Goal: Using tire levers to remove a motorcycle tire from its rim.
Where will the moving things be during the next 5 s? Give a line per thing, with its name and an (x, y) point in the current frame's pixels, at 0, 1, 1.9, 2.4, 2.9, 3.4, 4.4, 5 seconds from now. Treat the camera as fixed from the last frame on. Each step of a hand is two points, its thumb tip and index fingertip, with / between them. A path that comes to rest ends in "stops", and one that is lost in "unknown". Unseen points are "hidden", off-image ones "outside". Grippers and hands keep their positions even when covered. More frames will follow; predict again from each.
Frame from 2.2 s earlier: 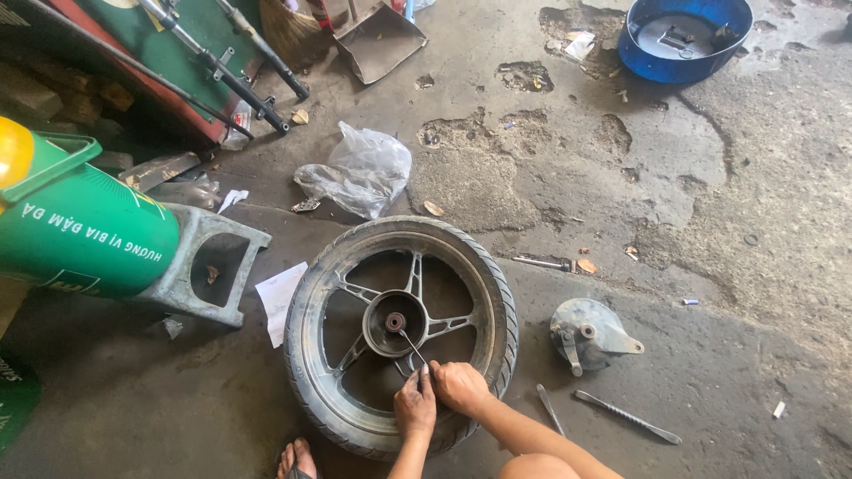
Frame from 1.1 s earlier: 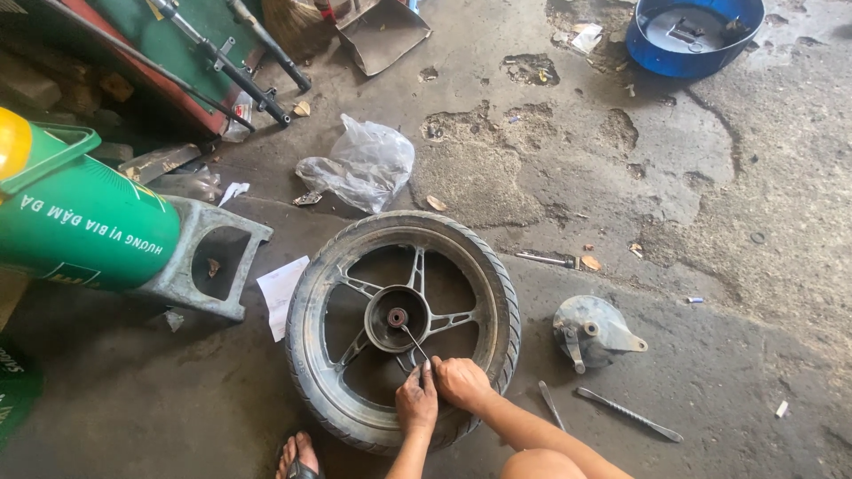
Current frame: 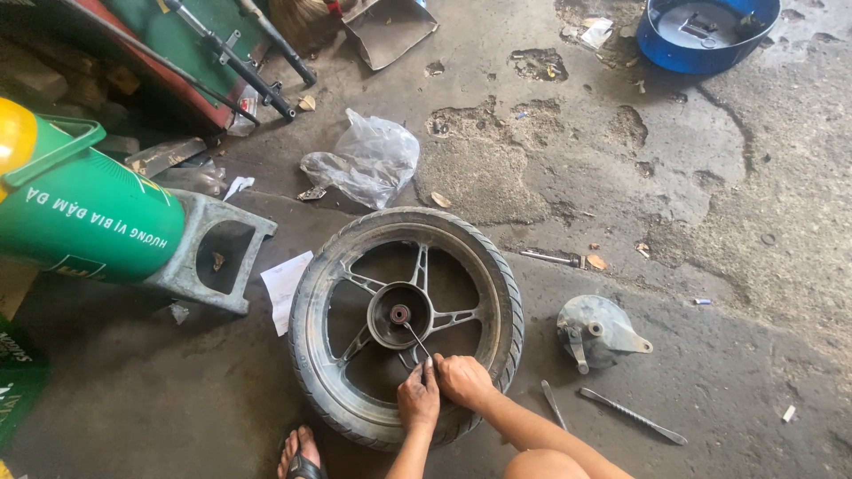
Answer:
motorcycle wheel with tire: (405, 326) (405, 326) (405, 326) (405, 326) (405, 326) (405, 326) (405, 326) (405, 343)
metal tire lever: (423, 346) (423, 348) (421, 347) (423, 347) (421, 350) (433, 359) (440, 374) (451, 394)
left hand: (429, 360)/(430, 362) (428, 361)/(429, 363) (428, 361)/(428, 364) (428, 360)/(430, 364) (429, 365)/(427, 364) (414, 369)/(416, 369) (271, 346)/(284, 373) (306, 286)/(304, 302)
right hand: (436, 368)/(442, 367) (437, 371)/(442, 368) (437, 370)/(442, 367) (437, 370)/(442, 366) (437, 372)/(442, 371) (438, 383)/(442, 371) (443, 398)/(447, 390) (456, 420)/(455, 400)

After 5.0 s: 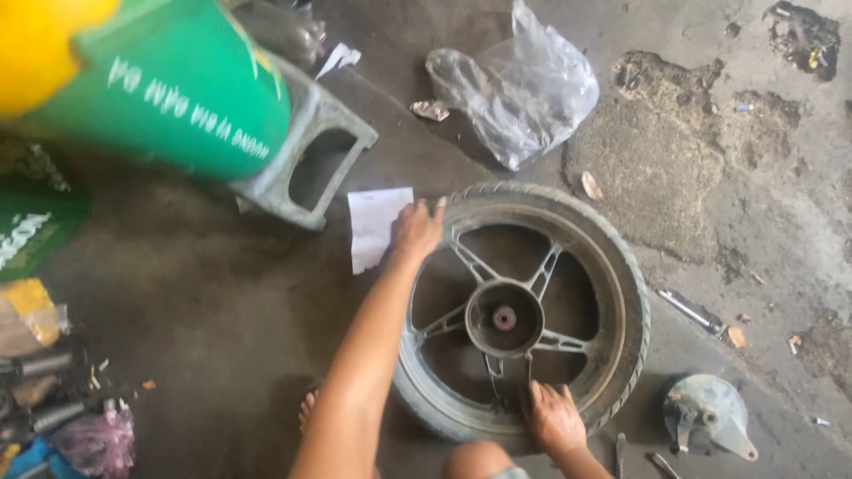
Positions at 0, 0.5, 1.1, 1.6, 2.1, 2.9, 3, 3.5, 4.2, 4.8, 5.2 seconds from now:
motorcycle wheel with tire: (516, 317) (503, 317) (499, 322) (505, 333) (495, 324) (493, 314) (495, 314) (491, 312) (498, 302) stops
metal tire lever: (530, 377) (514, 410) (504, 453) (509, 458) (490, 412) (472, 415) (470, 420) (459, 420) (460, 422) (460, 416) (458, 415)
left hand: (439, 200)/(423, 208) (478, 184)/(452, 207) (471, 198)/(447, 222) (469, 204)/(451, 223) (466, 197)/(448, 214) (574, 223)/(533, 228) (573, 223)/(533, 229) (568, 221)/(532, 225) (569, 223)/(531, 227) (568, 225)/(534, 227) (571, 220)/(542, 221)
right hand: (525, 404)/(532, 384) (514, 430)/(519, 405) (515, 462)/(513, 443) (519, 473)/(518, 445) (504, 435)/(502, 411) (489, 440)/(487, 417) (487, 444)/(485, 419) (477, 446)/(476, 418) (477, 446)/(476, 422) (477, 447)/(476, 423) (474, 437)/(475, 417)

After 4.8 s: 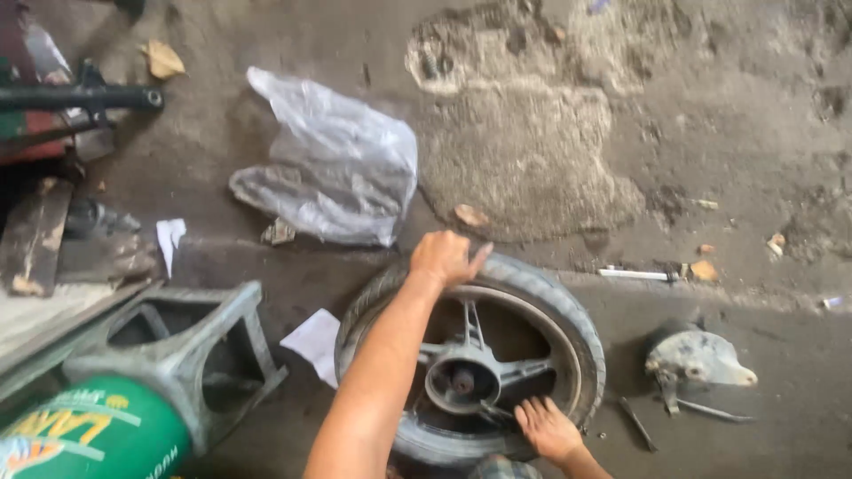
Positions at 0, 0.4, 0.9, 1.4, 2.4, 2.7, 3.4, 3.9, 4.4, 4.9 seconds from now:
motorcycle wheel with tire: (467, 365) (471, 374) (475, 356) (473, 361) (466, 411) (460, 396) (455, 390) (445, 395) (446, 393) (454, 398)
metal tire lever: (506, 414) (503, 419) (509, 422) (507, 439) (510, 418) (514, 421) (524, 424) (534, 414) (537, 414) (538, 406)
left hand: (497, 261)/(466, 267) (496, 254)/(472, 253) (490, 254)/(469, 257) (486, 258)/(471, 262) (428, 268)/(418, 275) (430, 269)/(414, 279) (423, 272)/(411, 268) (354, 308)/(356, 316) (357, 309)/(359, 315) (339, 383)/(347, 380)
right hand: (530, 435)/(522, 411) (523, 433)/(518, 410) (528, 438)/(522, 414) (525, 451)/(519, 431) (524, 440)/(524, 420) (529, 439)/(530, 426) (543, 444)/(535, 423) (548, 437)/(541, 412) (541, 432)/(542, 414) (537, 425)/(545, 418)

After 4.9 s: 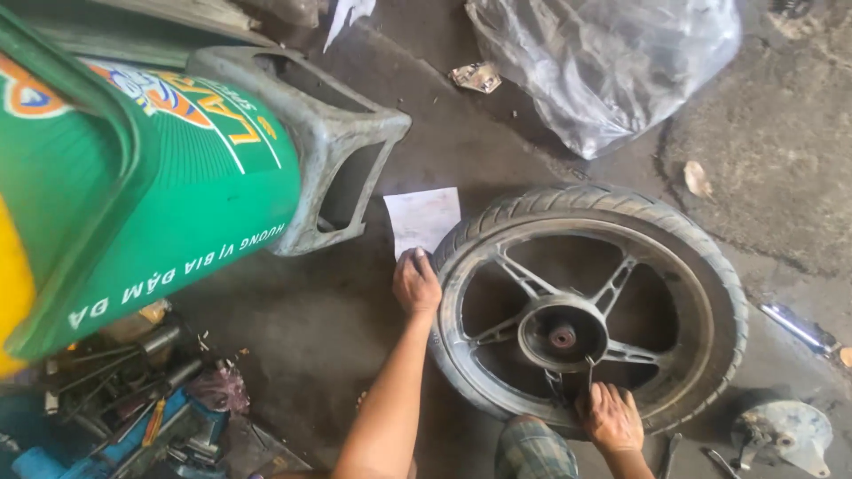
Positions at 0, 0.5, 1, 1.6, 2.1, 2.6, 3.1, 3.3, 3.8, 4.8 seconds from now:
motorcycle wheel with tire: (578, 325) (577, 321) (580, 321) (580, 321) (556, 312) (547, 293) (553, 294) (564, 297) (573, 294) (654, 250)
metal tire lever: (590, 381) (591, 371) (589, 373) hidden hidden (566, 363) (575, 360) (582, 359) (592, 357) outside
left hand: (420, 249)/(420, 252) (415, 258)/(420, 256) (407, 307)/(393, 310) (762, 425)/(747, 403) (749, 429)/(717, 391) (816, 341)/(756, 309) (803, 299)/(745, 265) (775, 234)/(701, 214) (580, 143)/(542, 148) (696, 433)/(707, 376)
right hand: (579, 397)/(592, 395) (577, 391)/(590, 385) (576, 391)/(590, 375) (558, 386)/(565, 362) (561, 394)/(562, 366) (576, 386)/(579, 372) (583, 386)/(590, 374) (583, 387)/(592, 376) (580, 385)/(598, 378) outside

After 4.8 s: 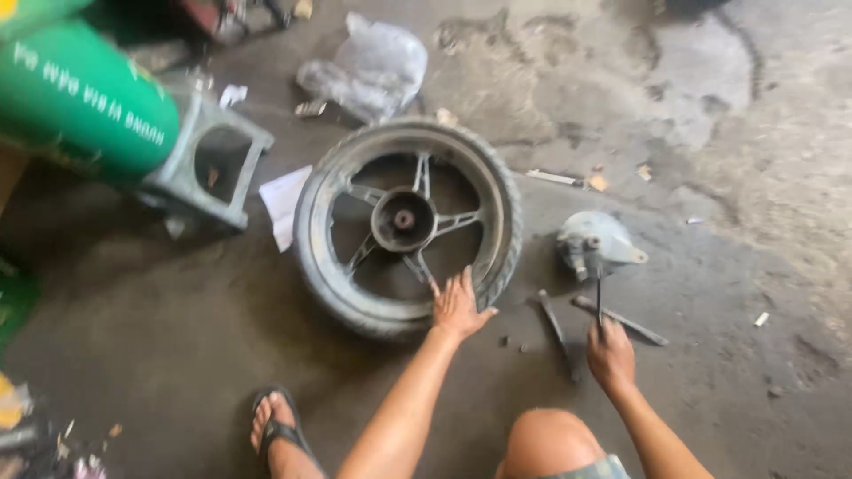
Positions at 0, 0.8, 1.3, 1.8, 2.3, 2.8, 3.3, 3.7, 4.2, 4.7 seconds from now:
motorcycle wheel with tire: (407, 226) (389, 159) (387, 243) (394, 230) (388, 240) (392, 268) (414, 275) (418, 280) (420, 287) (423, 292)
metal tire lever: (599, 306) (585, 325) (581, 324) (532, 274) (422, 265) (424, 283) (437, 266) (398, 326) (399, 323) (409, 340)
left hand: (494, 314)/(463, 265) (278, 151)/(331, 155) (314, 336)/(330, 318) (405, 308)/(399, 311) (407, 307)/(399, 314) (316, 277)/(313, 278) (265, 240)/(275, 264) (272, 249)/(281, 268) (274, 252)/(282, 270) (276, 257)/(284, 273)
right hand: (591, 324)/(594, 324) (585, 346)/(596, 345) (580, 343)/(589, 345) (521, 300)/(522, 292) (423, 273)/(432, 270) (425, 291)/(434, 288) (421, 285)/(422, 281) (380, 332)/(389, 334) (379, 335)/(387, 338) (387, 352)/(402, 357)

